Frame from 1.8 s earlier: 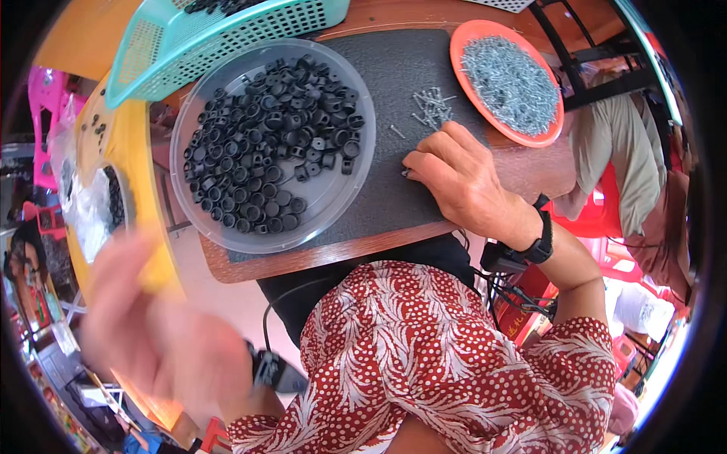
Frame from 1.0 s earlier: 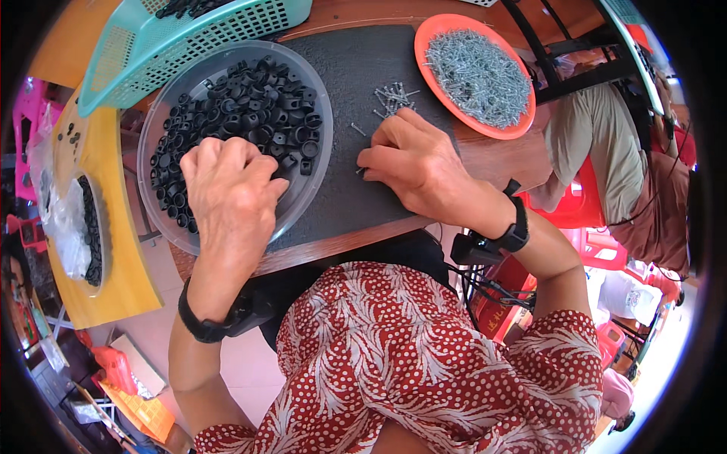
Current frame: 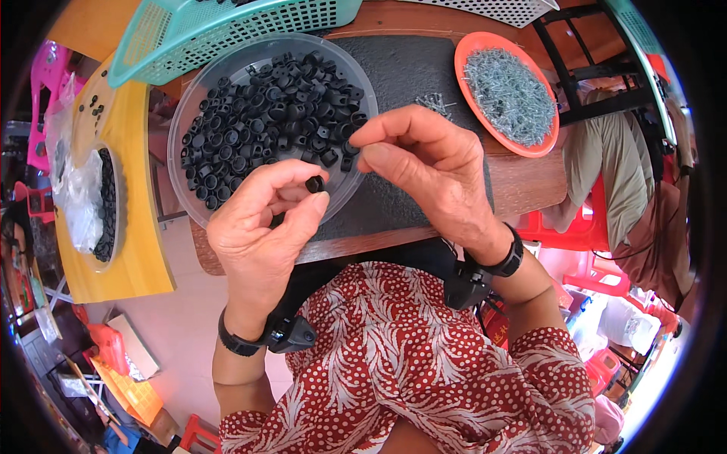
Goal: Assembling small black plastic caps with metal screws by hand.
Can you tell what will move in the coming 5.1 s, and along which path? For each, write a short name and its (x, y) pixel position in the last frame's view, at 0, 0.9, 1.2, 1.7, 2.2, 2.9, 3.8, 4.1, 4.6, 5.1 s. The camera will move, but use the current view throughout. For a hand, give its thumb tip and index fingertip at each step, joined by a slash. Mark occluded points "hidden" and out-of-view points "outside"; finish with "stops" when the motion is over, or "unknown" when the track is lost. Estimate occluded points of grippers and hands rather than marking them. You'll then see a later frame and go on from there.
small black plastic plunger cap: (315, 184) (320, 195) (322, 196) (316, 214) (266, 205) (263, 190) (279, 193) (287, 192) (288, 194) (294, 194)
small metal screw: (357, 155) (326, 194) (328, 195) (300, 198) (275, 202) (274, 180) (292, 190) (302, 186) hidden hidden
round black plastic cap: hidden hidden hidden hidden hidden (288, 186) (304, 181) stops
left hand: (323, 198)/(314, 169) (334, 206)/(311, 183) (331, 211)/(314, 182) (321, 229)/(304, 199) (261, 215)/(248, 197) (263, 197)/(252, 176) (288, 206)/(267, 181) (298, 204)/(274, 181) (300, 201)/(278, 185) (306, 203)/(283, 186)
right hand: (369, 164)/(359, 145) (340, 192)/(335, 176) (341, 192)/(343, 177) (333, 219)/(334, 203) (329, 164)/(315, 152) (304, 198)/(293, 171) (322, 185)/(304, 160) stops

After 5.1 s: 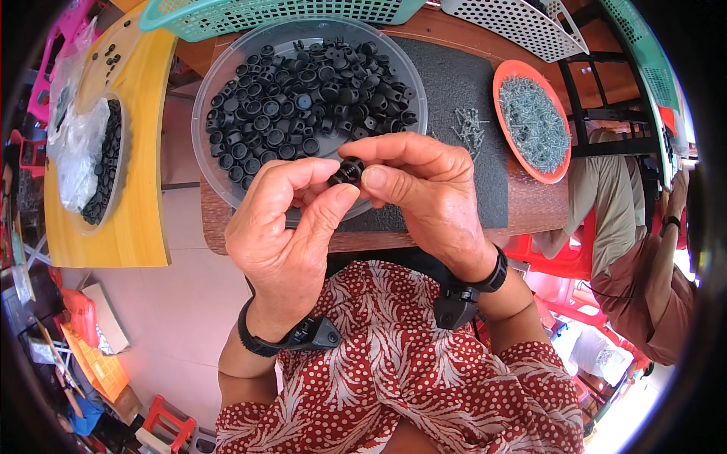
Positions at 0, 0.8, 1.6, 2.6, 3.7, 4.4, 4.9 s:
round black plastic cap: (351, 170) (345, 178) (348, 186) hidden hidden hidden hidden
small black plastic plunger cap: hidden hidden hidden hidden (360, 171) (354, 179) (334, 185)
left hand: (349, 188)/(329, 168) (355, 197)/(331, 163) (373, 200)/(330, 190) (333, 153)/(332, 132) (361, 183)/(360, 162) (357, 190)/(346, 159) (331, 193)/(313, 168)
right hand: (366, 175)/(352, 151) (362, 173)/(353, 162) (366, 187)/(362, 182) outside (381, 170)/(379, 153) (369, 182)/(371, 162) (433, 144)/(437, 134)

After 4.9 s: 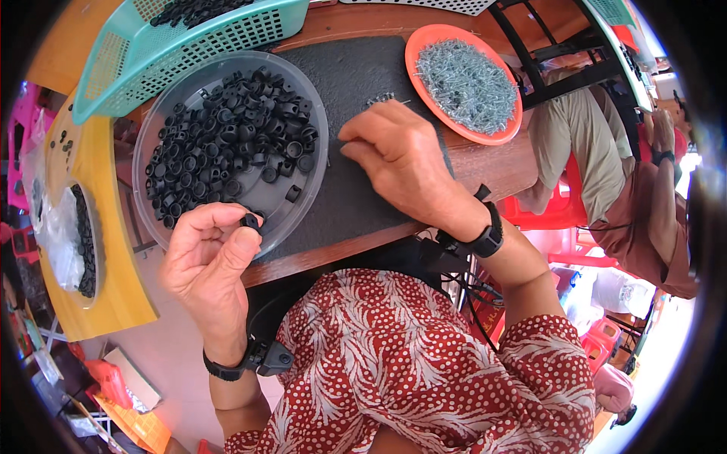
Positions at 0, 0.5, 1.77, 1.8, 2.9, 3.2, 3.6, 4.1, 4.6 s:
small black plastic plunger cap: (250, 222) (251, 221) (253, 221) (253, 221) (229, 221) (223, 217) stops
small metal screw: hidden hidden (256, 219) (257, 220) (241, 216) (233, 210) (234, 202) (227, 209) (230, 209)
round black plastic cap: hidden hidden hidden hidden hidden (269, 207) (248, 214) stops
left hand: (248, 232)/(229, 213) (248, 226)/(234, 209) (247, 231)/(237, 205) (248, 231)/(237, 206) (223, 229)/(215, 211) (220, 223)/(211, 203) (222, 223)/(214, 201) (208, 231)/(206, 212) (213, 228)/(209, 206)
right hand: (353, 145)/(352, 134) (345, 153)/(344, 143) (286, 216)/(280, 208) (284, 220)/(277, 210) (304, 191)/(305, 187) (287, 205)/(281, 195) (263, 225)/(258, 195) (261, 231)/(247, 202) (265, 221)/(252, 200)

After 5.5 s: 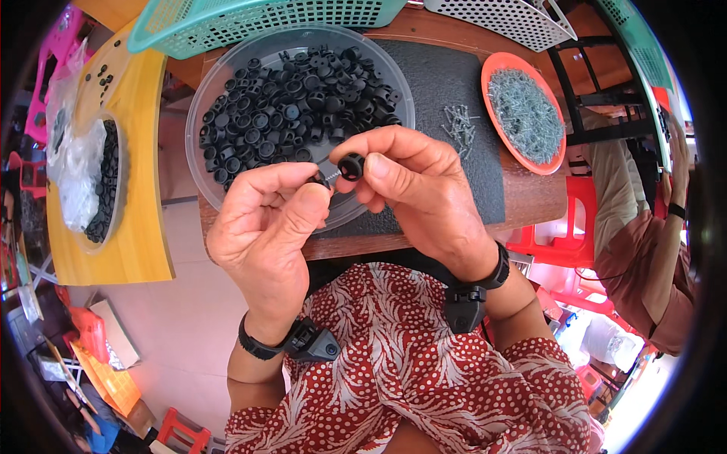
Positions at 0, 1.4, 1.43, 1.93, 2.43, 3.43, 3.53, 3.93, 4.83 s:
small black plastic plunger cap: (318, 180) (338, 180) (337, 180) (336, 179) (344, 185) (362, 210) (378, 189) hidden hidden
round black plastic cap: (351, 167) (346, 176) (345, 177) (343, 177) (347, 185) (366, 209) (381, 188) hidden hidden
left hand: (314, 189)/(300, 167) (346, 196)/(319, 160) (346, 196)/(319, 160) (348, 195)/(323, 162) (362, 201)/(341, 176) (384, 223)/(342, 211) (372, 212)/(346, 190) (338, 168)/(350, 136) (337, 173)/(344, 150)
right hand: (367, 160)/(342, 150) (362, 171)/(340, 159) (361, 171)/(340, 158) (363, 176)/(350, 163) (363, 182)/(353, 175) (375, 219)/(369, 203) (391, 190)/(386, 173) outside/(510, 2) (497, 29)/(495, 21)

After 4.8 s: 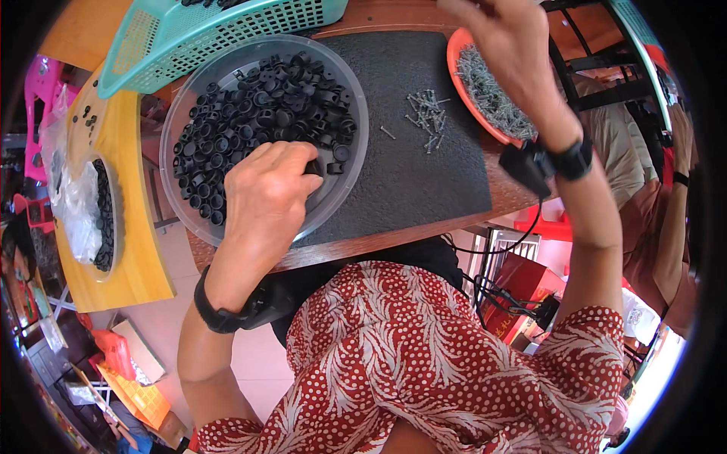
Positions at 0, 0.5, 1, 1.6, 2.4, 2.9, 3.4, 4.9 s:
small black plastic plunger cap: (312, 168) (314, 164) (310, 175) (289, 176) (288, 182) (290, 188) (280, 194) (293, 197)
left hand: (310, 180)/(312, 156) (321, 186)/(309, 150) (314, 186)/(293, 142) (268, 177)/(278, 149) (271, 187)/(286, 162) (271, 185)/(291, 166) (271, 199)/(278, 178) (274, 201)/(292, 181)
right hand: (455, 1)/outside (336, 165)/(334, 147) (339, 169)/(335, 152) (325, 176)/(305, 160) (320, 180)/(309, 160) (319, 189)/(298, 175) (383, 150)/(372, 132) (320, 192)/(319, 177)

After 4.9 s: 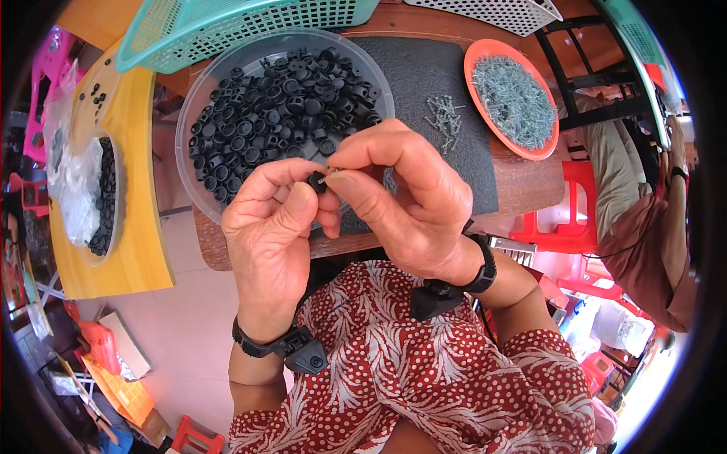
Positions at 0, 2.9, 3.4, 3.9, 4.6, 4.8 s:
small black plastic plunger cap: (317, 182) hidden hidden hidden (263, 182) (266, 185)
small metal screw: (326, 177) hidden hidden hidden (272, 175) (275, 178)
right hand: (345, 178)/(347, 162) (331, 190)/(331, 182) (332, 189)/(329, 180) (321, 197)/(314, 195) (311, 190)/(312, 186) (327, 163)/(316, 154)

